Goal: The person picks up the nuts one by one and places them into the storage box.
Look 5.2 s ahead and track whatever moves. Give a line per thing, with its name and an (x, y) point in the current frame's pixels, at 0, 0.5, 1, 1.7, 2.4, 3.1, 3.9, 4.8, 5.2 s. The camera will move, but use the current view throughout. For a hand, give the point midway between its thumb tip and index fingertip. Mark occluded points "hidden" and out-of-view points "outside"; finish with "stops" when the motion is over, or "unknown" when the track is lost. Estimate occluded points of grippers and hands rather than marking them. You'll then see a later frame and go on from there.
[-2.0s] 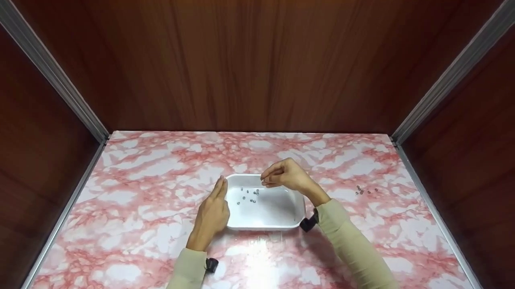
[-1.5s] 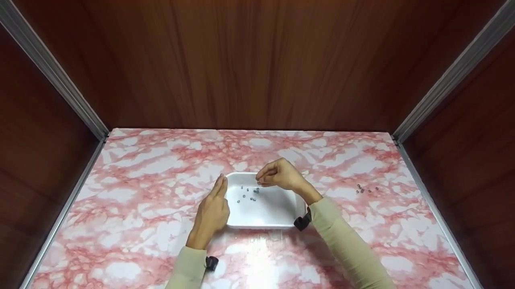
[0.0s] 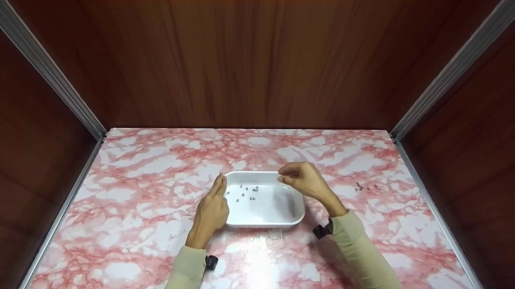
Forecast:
small metal hex nut: (356, 189) hidden hidden (354, 189) (352, 190) (352, 190) (353, 188) (324, 186) (311, 184)
right hand: (283, 174) (314, 176) (339, 181) (356, 187) (356, 188) (357, 188) (357, 186) (328, 182) (317, 181)

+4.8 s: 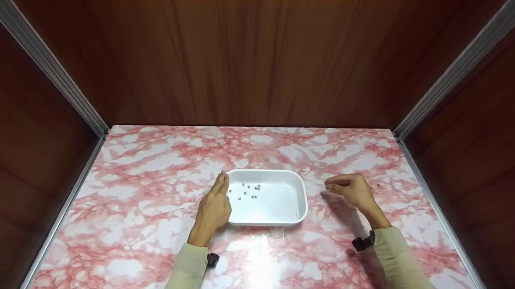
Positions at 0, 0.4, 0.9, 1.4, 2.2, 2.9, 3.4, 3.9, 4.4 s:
small metal hex nut: (327, 185) (313, 183) (298, 181) (283, 178) (261, 176) (258, 203) stops
right hand: (331, 181) (319, 180) (303, 176) (289, 174) (267, 173) (263, 178) (276, 179) (311, 177) (348, 180)

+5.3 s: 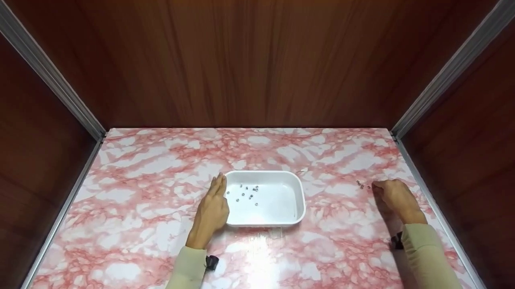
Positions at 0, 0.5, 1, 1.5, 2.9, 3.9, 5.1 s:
small metal hex nut: (374, 185) (372, 186) (371, 186) (366, 181) (311, 176) (277, 178) (255, 179)
right hand: (380, 185) (385, 188) (380, 186) (371, 186) (318, 172) (283, 175) (259, 177)

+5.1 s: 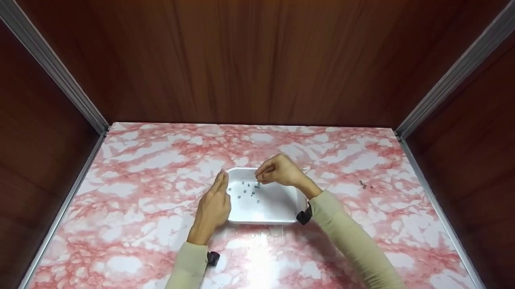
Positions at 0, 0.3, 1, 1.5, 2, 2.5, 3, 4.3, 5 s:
small metal hex nut: (257, 177) (253, 183) (239, 195) stops
right hand: (261, 174) (258, 180) (266, 180) (296, 173) (331, 178) (364, 180) (376, 183) stops

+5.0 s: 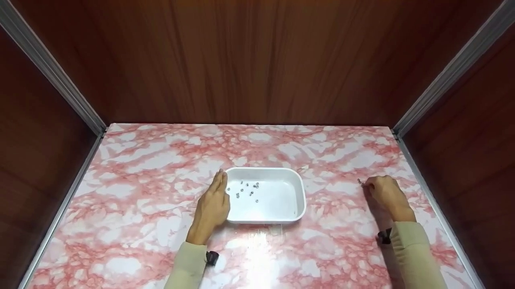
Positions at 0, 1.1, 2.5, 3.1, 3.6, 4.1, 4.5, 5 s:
small metal hex nut: (365, 184) (350, 176) (302, 167) (285, 168) (271, 169) (258, 173) (252, 181) (252, 180)
right hand: (370, 183) (353, 174) (307, 164) (290, 164) (276, 166) (263, 172) (257, 179) (258, 178)

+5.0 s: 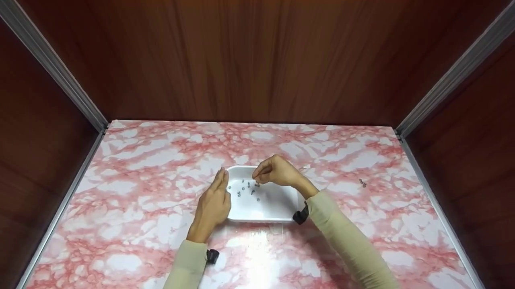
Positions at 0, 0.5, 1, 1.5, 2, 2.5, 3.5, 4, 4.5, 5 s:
right hand: (259, 177) (266, 174) (294, 171) (321, 176) (351, 179) (367, 188) (365, 182) (365, 180) (366, 181) (362, 178)

